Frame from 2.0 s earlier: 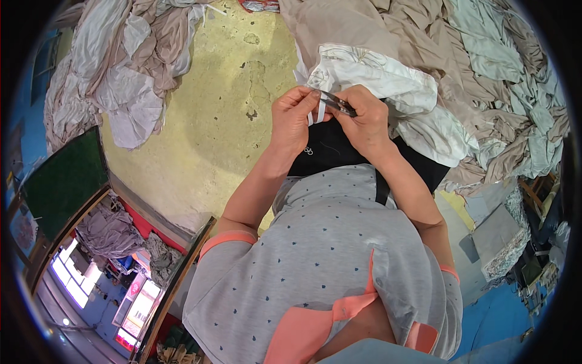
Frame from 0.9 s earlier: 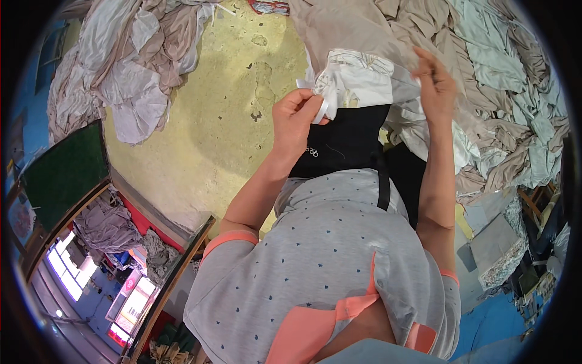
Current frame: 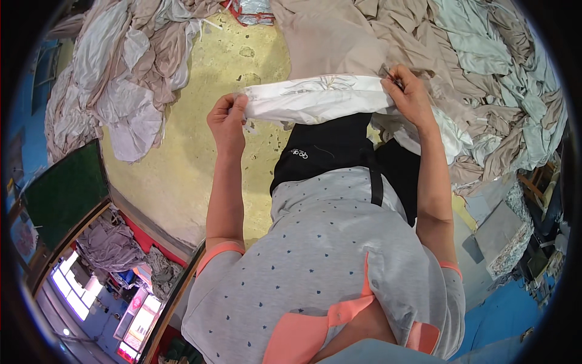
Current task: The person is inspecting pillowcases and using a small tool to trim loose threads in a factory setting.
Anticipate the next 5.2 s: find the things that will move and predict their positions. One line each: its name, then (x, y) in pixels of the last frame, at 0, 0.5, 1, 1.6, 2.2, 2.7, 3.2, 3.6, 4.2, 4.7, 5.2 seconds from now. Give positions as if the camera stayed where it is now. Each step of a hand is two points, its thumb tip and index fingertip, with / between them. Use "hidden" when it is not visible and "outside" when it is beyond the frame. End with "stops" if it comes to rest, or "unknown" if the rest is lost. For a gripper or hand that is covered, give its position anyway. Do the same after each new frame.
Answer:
small black thread snips: (396, 81) (406, 84) (417, 85) (412, 83) (393, 130) (394, 132) (396, 133) (408, 133) (329, 111) (340, 113) (358, 102)
beige and white floral pillowcase: (332, 80) (328, 80) (334, 77) (341, 75) (341, 90) (334, 89) (337, 86) (345, 81) (341, 71) stops
left hand: (245, 97)/(245, 97) (220, 90)/(222, 92) (214, 89)/(215, 91) (199, 92)/(200, 94) (218, 122)/(217, 118) (219, 123)/(217, 121) (268, 128)/(268, 122) (333, 116)/(320, 108) (331, 121)/(314, 105) stops
right hand: (384, 85)/(390, 83) (390, 90)/(392, 86) (399, 97)/(408, 97) (394, 89)/(403, 95) (392, 131)/(390, 121) (393, 131)/(391, 124) (395, 133)/(393, 125) (407, 133)/(406, 125) (342, 117)/(340, 106) (343, 114)/(344, 102) (347, 104)/(349, 97)

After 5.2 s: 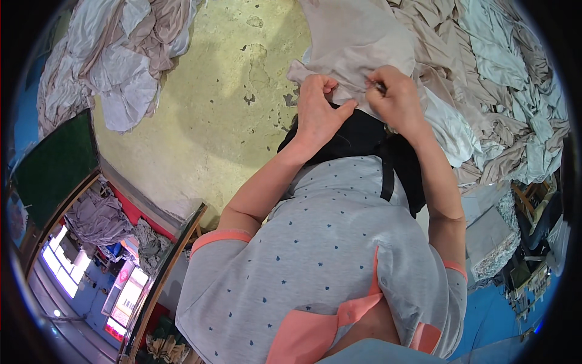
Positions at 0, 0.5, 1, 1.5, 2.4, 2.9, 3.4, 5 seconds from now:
small black thread snips: (380, 88) (399, 72) (468, 137) (419, 227) (376, 100) (402, 97) (425, 168) (421, 234)
beige and white floral pillowcase: (362, 53) (360, 53) (366, 63) (380, 64) (381, 60) (374, 62) (376, 69) (399, 75)
left hand: (350, 103)/(331, 84) (350, 102)/(336, 87) (352, 102)/(342, 88) (370, 104)/(367, 89) (360, 105)/(358, 104) (357, 113)/(346, 93) (360, 114)/(358, 98) (345, 95)/(346, 82)
right hand: (368, 89)/(371, 81) (385, 78)/(384, 83) (458, 133)/(459, 132) (412, 227)/(410, 227) (362, 107)/(359, 93) (387, 103)/(385, 112) (416, 167)/(415, 171) (424, 225)/(420, 225)

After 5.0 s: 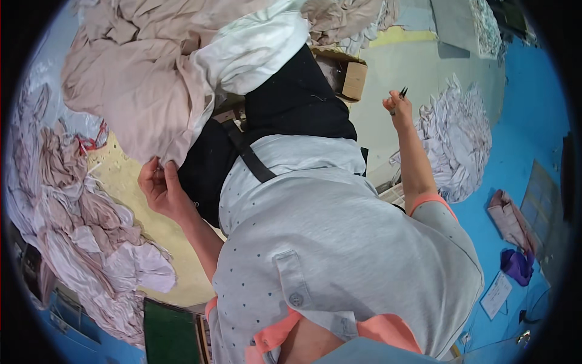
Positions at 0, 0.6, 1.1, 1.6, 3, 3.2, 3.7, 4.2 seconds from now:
small black thread snips: (399, 99) (386, 87) (316, 40) (173, 65) (227, 107) (229, 114) (227, 114) (221, 76)
beige and white floral pillowcase: (168, 91) (168, 93) (157, 114) (161, 121) (160, 143) (162, 129) (161, 126) (144, 157)
left hand: (169, 163)/(157, 159) (165, 162)/(155, 160) (176, 167)/(164, 168) (167, 182)/(160, 183) (147, 217)/(144, 205) (149, 196)/(151, 185) (141, 182)/(144, 174) (132, 263)/(126, 252)
right hand: (391, 90)/(389, 93) (381, 88)/(379, 80) (303, 42)/(296, 27) (166, 76)/(174, 72) (228, 98)/(211, 105) (231, 101)/(208, 110) (231, 102)/(209, 109) (223, 66)/(202, 71)

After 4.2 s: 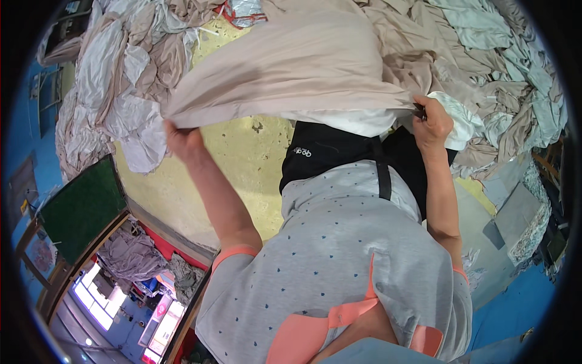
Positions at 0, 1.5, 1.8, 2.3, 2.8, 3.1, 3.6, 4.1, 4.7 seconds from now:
small black thread snips: (418, 111) (533, 132) (463, 92) (432, 95) (442, 90) (441, 86) (483, 121) (467, 132) (441, 72)
beige and white floral pillowcase: (314, 77) (381, 90) (328, 80) (330, 83) (329, 79) (383, 80) (419, 81) (416, 73) (403, 78)
left hand: (167, 120)/(173, 107) (168, 104)/(170, 97) (169, 103)/(170, 98) (178, 103)/(178, 98) (186, 92)/(186, 94) (328, 71)/(328, 57) (366, 56)/(363, 64) (341, 33)/(340, 42) (328, 84)/(320, 90)
right hand: (423, 108)/(416, 96) (530, 131)/(534, 117) (455, 87)/(460, 74) (419, 103)/(427, 109) (424, 94)/(428, 100) (425, 90)/(427, 98) (470, 134)/(467, 126) (461, 136)/(469, 122) (443, 85)/(450, 78)

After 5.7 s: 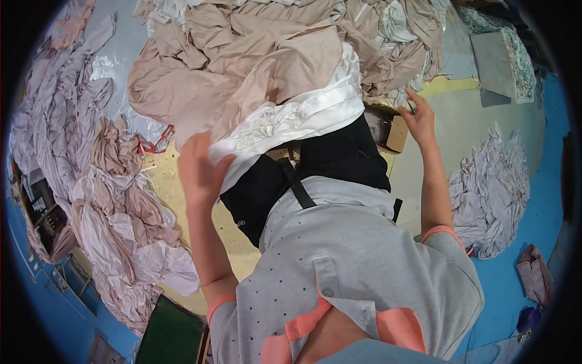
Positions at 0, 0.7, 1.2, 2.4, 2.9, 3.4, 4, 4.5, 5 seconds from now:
small black thread snips: (410, 105) (349, 68) (364, 58) (377, 42) (324, 79) (411, 109) (377, 62) (354, 52) (358, 48)
beige and white floral pillowcase: (273, 105) (256, 108) (248, 107) (262, 100) (260, 102) (260, 103) (244, 112) (240, 114) (245, 114)
left hand: (225, 153)/(209, 137) (167, 158)/(172, 157) (131, 199)/(135, 183) (156, 177)/(152, 177) (317, 92)/(307, 77) (318, 96)/(307, 77) (329, 71)/(322, 63) (329, 65)/(326, 60) unknown
right hand: (402, 114)/(406, 96) (347, 73)/(346, 66) (363, 60)/(359, 52) (362, 46)/(364, 39) (322, 84)/(319, 71) (401, 109)/(401, 113) (364, 63)/(358, 51) (342, 59)/(328, 47) (344, 60)/(341, 57)

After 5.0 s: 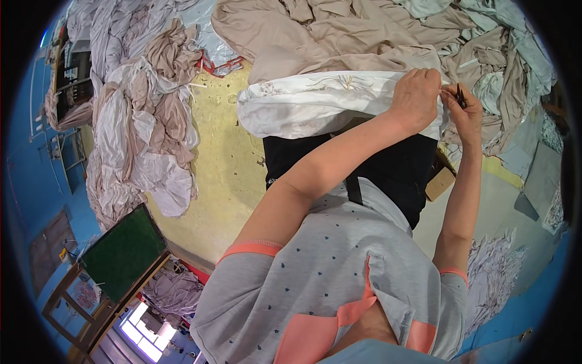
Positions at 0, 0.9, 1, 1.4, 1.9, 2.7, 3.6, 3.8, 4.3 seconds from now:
small black thread snips: (460, 96) (466, 131) (463, 131) (474, 133) (475, 126) (426, 136) (439, 166) (433, 178) (452, 163)
beige and white floral pillowcase: (332, 86) (381, 88) (378, 88) (383, 91) (402, 86) (387, 85) (381, 87) (385, 89) (387, 89)
right hand: (444, 97)/(442, 93) (455, 131)/(462, 133) (453, 134)/(459, 136) (462, 133)/(466, 138) (461, 129)/(459, 127) (415, 133)/(423, 126) (437, 158)/(439, 158) (442, 180)/(442, 175) (445, 160)/(453, 149)

